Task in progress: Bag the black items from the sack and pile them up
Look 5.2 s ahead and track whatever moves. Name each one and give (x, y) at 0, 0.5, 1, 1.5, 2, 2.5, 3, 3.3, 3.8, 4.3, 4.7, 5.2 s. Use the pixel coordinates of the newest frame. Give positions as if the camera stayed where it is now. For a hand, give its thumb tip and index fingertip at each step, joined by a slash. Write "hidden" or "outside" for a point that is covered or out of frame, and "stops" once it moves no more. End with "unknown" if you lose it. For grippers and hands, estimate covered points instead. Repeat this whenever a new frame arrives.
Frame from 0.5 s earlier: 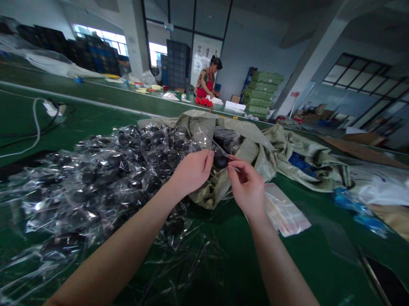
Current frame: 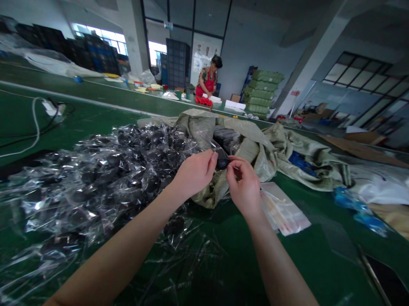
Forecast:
black round item: (222, 162) (220, 157) (220, 159) (222, 161) (223, 158) (225, 159) (223, 160) (223, 159) (223, 162) (228, 172) (215, 172) (210, 178)
small clear plastic bag: (215, 152) (212, 147) (213, 147) (214, 149) (217, 145) (218, 146) (218, 145) (217, 146) (221, 155) (226, 171) (217, 168) (213, 173)
left hand: (216, 156)/(212, 167) (212, 151)/(209, 165) (214, 151)/(210, 166) (215, 154)/(212, 166) (215, 150)/(210, 166) (218, 153)/(213, 168) (217, 153)/(211, 166) (217, 152)/(211, 166) (216, 155)/(212, 172) (216, 170)/(213, 180) (211, 165)/(208, 177) (207, 165)/(205, 175)
right hand: (230, 167)/(227, 169) (231, 169)/(226, 175) (229, 169)/(228, 162) (235, 167)/(229, 171) (234, 171)/(232, 159) (234, 170)/(231, 161) (237, 168)/(230, 166) (232, 170)/(229, 165) (233, 161)/(234, 158) (241, 163)/(237, 166) (231, 159)/(231, 165) (225, 160)/(226, 166)

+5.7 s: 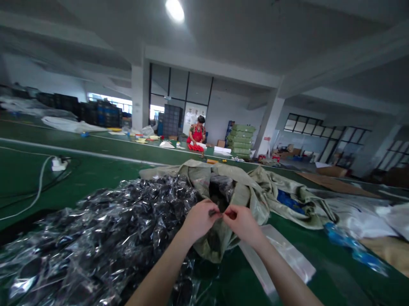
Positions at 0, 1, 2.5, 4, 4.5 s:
black round item: (214, 225) (213, 227) (217, 226) (224, 234) (226, 238)
small clear plastic bag: (217, 220) (216, 219) (218, 218) (224, 229) (225, 230)
left hand: (219, 213)/(218, 212) (213, 205)/(212, 211) (214, 201)/(210, 210) (220, 216)/(222, 218) (222, 210)/(223, 213)
right hand: (225, 213)/(225, 219) (228, 212)/(227, 214) (232, 207)/(228, 211) (226, 218)/(221, 219) (228, 217)/(223, 220)

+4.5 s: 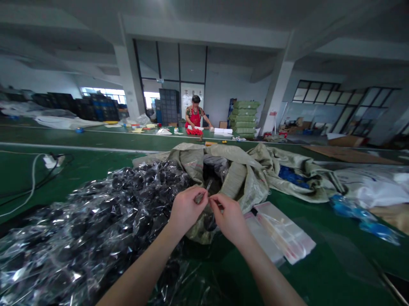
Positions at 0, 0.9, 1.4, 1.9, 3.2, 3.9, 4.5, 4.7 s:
black round item: (210, 224) (223, 211) (216, 210) (214, 207) stops
small clear plastic bag: (209, 215) (222, 203) (216, 202) (214, 200) (214, 197) (213, 206) stops
left hand: (205, 195)/(208, 197) (215, 197)/(215, 196) (208, 193)/(201, 196) (208, 189)/(204, 193) (207, 188)/(205, 190) (203, 193)/(205, 191) stops
right hand: (213, 201)/(207, 204) (233, 185)/(229, 188) (233, 185)/(228, 187) (230, 185)/(227, 186) (224, 189)/(222, 194) (226, 196)/(223, 192) (225, 196)/(224, 196) (225, 196)/(224, 198)

